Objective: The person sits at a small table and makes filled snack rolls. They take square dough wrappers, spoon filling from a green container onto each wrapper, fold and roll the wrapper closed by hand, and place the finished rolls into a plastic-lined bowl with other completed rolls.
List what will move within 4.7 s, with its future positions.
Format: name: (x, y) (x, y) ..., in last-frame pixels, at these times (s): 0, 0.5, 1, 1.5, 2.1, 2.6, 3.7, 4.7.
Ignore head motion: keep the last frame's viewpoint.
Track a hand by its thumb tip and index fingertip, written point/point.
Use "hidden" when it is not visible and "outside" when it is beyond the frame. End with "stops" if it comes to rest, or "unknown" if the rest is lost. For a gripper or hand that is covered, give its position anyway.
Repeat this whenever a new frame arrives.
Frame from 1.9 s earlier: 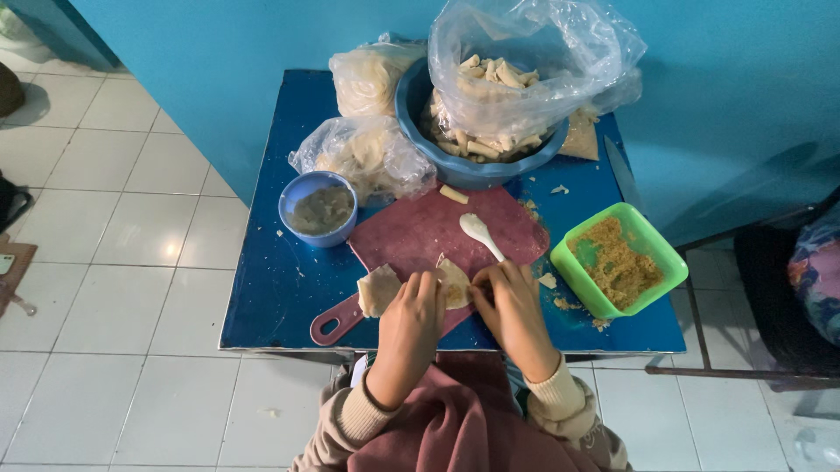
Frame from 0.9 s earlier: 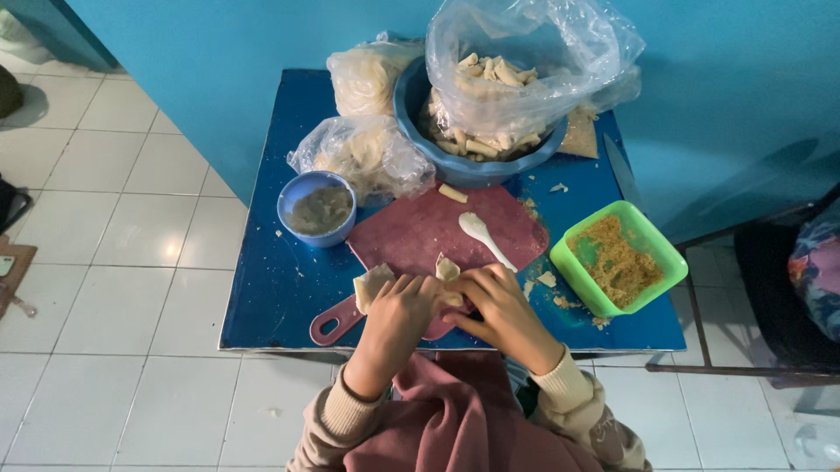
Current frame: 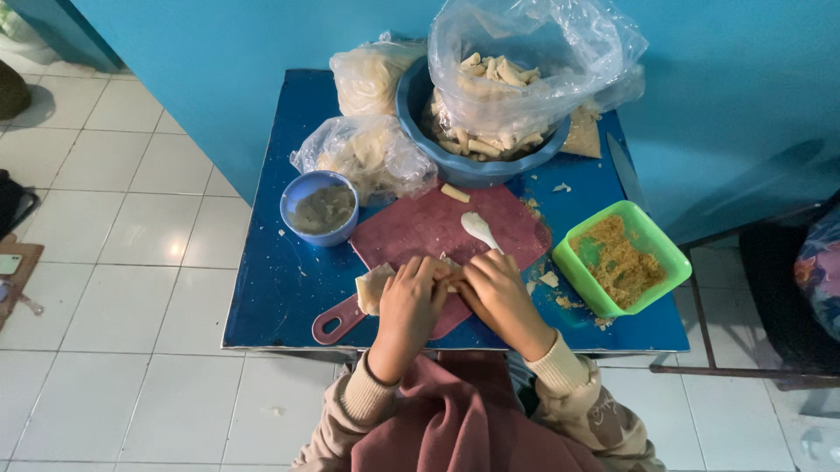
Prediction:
dough wrapper rolled into a snack roll: (449, 275) (446, 274) (444, 271) (439, 245) (434, 220) stops
dough wrapper rolled into a snack roll: (373, 288) (373, 288) (373, 288) (390, 292) (394, 271) (452, 284) (461, 282) (464, 283)
white plastic spoon: (482, 232) (482, 232) (482, 232) (482, 232) (482, 232) (483, 229) (481, 261) (490, 225)
left hand: (445, 280)/(442, 273) (444, 289)/(439, 282) (430, 295)/(444, 263) (373, 285)/(376, 259) (407, 285)/(401, 280) (451, 287)/(450, 273) (459, 317)/(470, 294) (461, 318)/(469, 288)
right hand: (459, 286)/(459, 277) (461, 292)/(457, 276) (467, 307)/(455, 275) (453, 239)/(447, 208) (451, 275)/(439, 256) (481, 255)/(482, 228) (492, 281)/(469, 257) (527, 255)/(527, 257)

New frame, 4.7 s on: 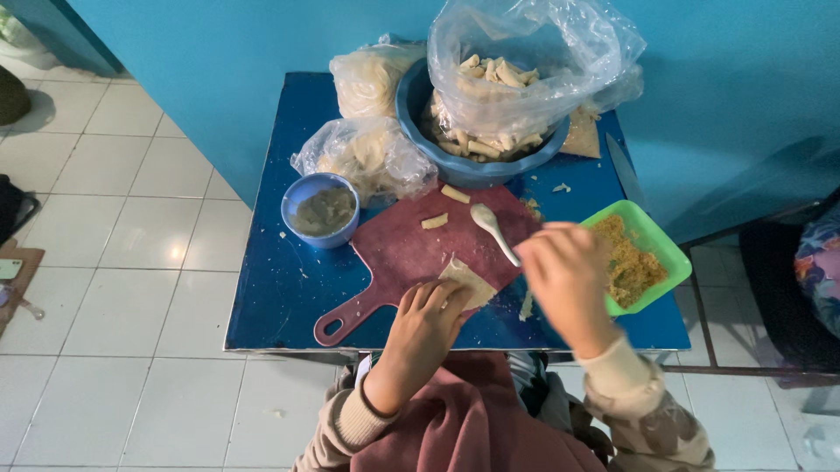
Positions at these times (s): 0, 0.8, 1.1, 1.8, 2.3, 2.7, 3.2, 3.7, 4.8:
left hand: (462, 319)/(471, 289) (463, 320)/(466, 295) (448, 312)/(453, 292) (437, 299)/(424, 290) (438, 300)/(428, 294) (446, 296)/(438, 288) (445, 296)/(442, 283) (452, 300)/(455, 292) (441, 298)/(438, 292)
right hand: (527, 255)/(528, 257) (596, 270)/(594, 266) (604, 267)/(598, 263) (463, 275)/(466, 274) (465, 300)/(463, 285) (466, 298)/(461, 285) (484, 293)/(490, 283) (473, 291)/(478, 279) (456, 316)/(459, 290)

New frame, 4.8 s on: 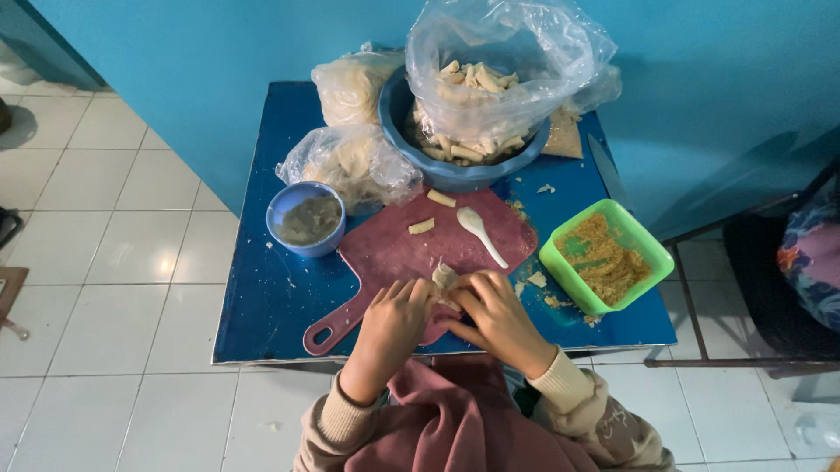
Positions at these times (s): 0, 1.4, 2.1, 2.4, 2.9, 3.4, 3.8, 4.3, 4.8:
dough wrapper rolled into a snack roll: (421, 227) (421, 227) (421, 227) (421, 227) (426, 225) (408, 205) (439, 133) hidden hidden
dough wrapper rolled into a snack roll: (445, 286) (441, 277) (439, 271) (432, 262) (436, 257) (444, 231) (451, 204) hidden hidden
left hand: (432, 302)/(428, 296) (439, 295)/(437, 287) (433, 267)/(424, 249) (413, 268)/(410, 244) (416, 235)/(423, 213) (400, 218)/(394, 209) (425, 150)/(421, 130) (419, 136)/(427, 103) (362, 266)/(362, 251)
right hand: (447, 319)/(449, 293) (454, 298)/(451, 282) (453, 291)/(446, 260) (431, 273)/(436, 233) (444, 260)/(442, 250) (434, 205)/(439, 199) (465, 205)/(469, 193) (548, 127)/(553, 115) (506, 272)/(513, 265)

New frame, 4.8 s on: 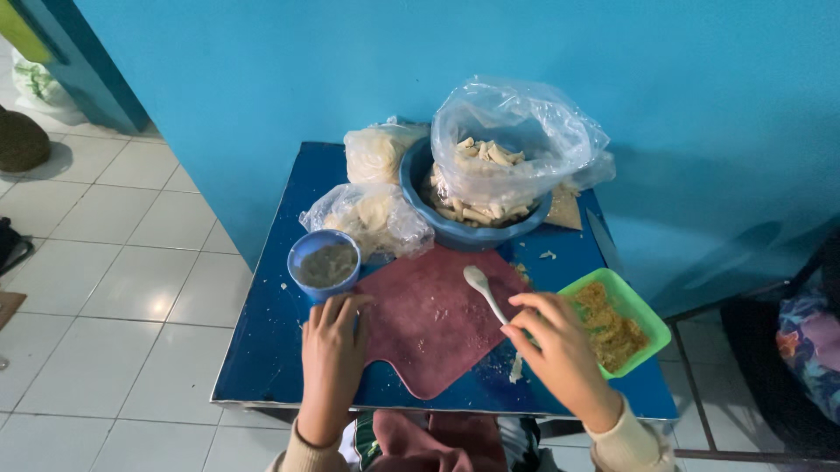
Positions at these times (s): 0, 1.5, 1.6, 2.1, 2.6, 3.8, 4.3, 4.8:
clear plastic bag of dough wrappers: (369, 219) (353, 216) (354, 216) (370, 225) (379, 227) (386, 221) (374, 212) (381, 221)
left hand: (367, 315)/(369, 300) (400, 205)/(392, 190) (398, 201)/(389, 180) (396, 191)/(388, 192) (378, 175)/(367, 170) (361, 196)/(362, 186) (369, 187)/(367, 156) (326, 213)/(326, 211)
right hand: (507, 332)/(515, 326) (439, 254)/(424, 215) (433, 254)/(425, 211) (419, 257)/(417, 218) (394, 237)/(394, 240) (368, 235)/(366, 221) (358, 213)/(348, 213) (347, 238)/(319, 222)

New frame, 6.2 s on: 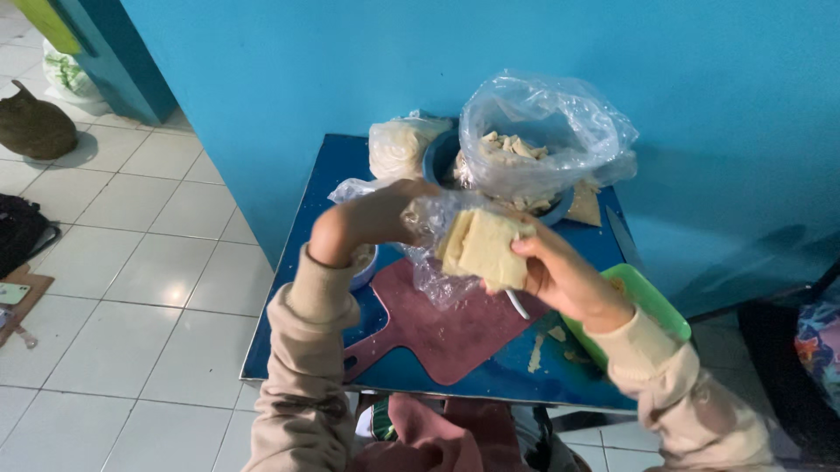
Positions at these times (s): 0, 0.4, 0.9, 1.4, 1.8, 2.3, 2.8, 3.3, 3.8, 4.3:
clear plastic bag of dough wrappers: (417, 233) (389, 208) (401, 217) stops
stack of square dough wrappers: (484, 248) (458, 287) (393, 292) (394, 306) (397, 304) (398, 308) (397, 301) (387, 302) stops
clear plastic bag of brown filling: (585, 202) (585, 202) (585, 202) (585, 202) (585, 202) (585, 202) (583, 204) (583, 202) (631, 176) (653, 219)
left hand: (409, 239)/(427, 193) (426, 213)/(427, 204) (381, 250)/(415, 217) (374, 324)/(382, 298) (404, 327)/(406, 295) (392, 334)/(406, 313) (405, 336)/(410, 310) (415, 344)/(420, 314) (440, 344)/(458, 312) (543, 245)/(570, 243)
right hand: (518, 243)/(490, 220) (492, 281)/(467, 263) (398, 330)/(391, 290) (416, 357)/(417, 308) (418, 359)/(408, 328) (473, 345)/(463, 323) (627, 167)/(629, 139) (641, 139)/(640, 130) (727, 56)/(721, 49) outside

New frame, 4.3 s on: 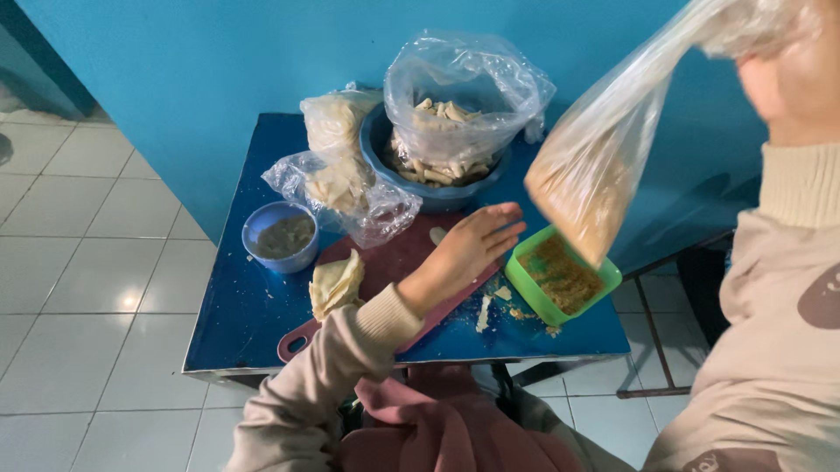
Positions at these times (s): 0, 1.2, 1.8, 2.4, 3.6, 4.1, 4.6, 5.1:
clear plastic bag of brown filling: (589, 177) (518, 186) (547, 211) (552, 220) (581, 196) (576, 219) (611, 181) (632, 165)
left hand: (490, 211)/(516, 207) (517, 116)/(497, 113) (593, 125)/(577, 104) (569, 153)/(577, 120) (586, 154)/(584, 141) (565, 188)/(575, 207) (575, 208)/(583, 212) (588, 201)/(594, 207)
right hand: (789, 1)/(759, 8) (624, 239)/(609, 237) (577, 271)/(567, 250) (560, 161)/(554, 134) (578, 183)/(580, 137) (576, 173)/(567, 171) (614, 142)/(607, 151) (634, 132)/(625, 134)

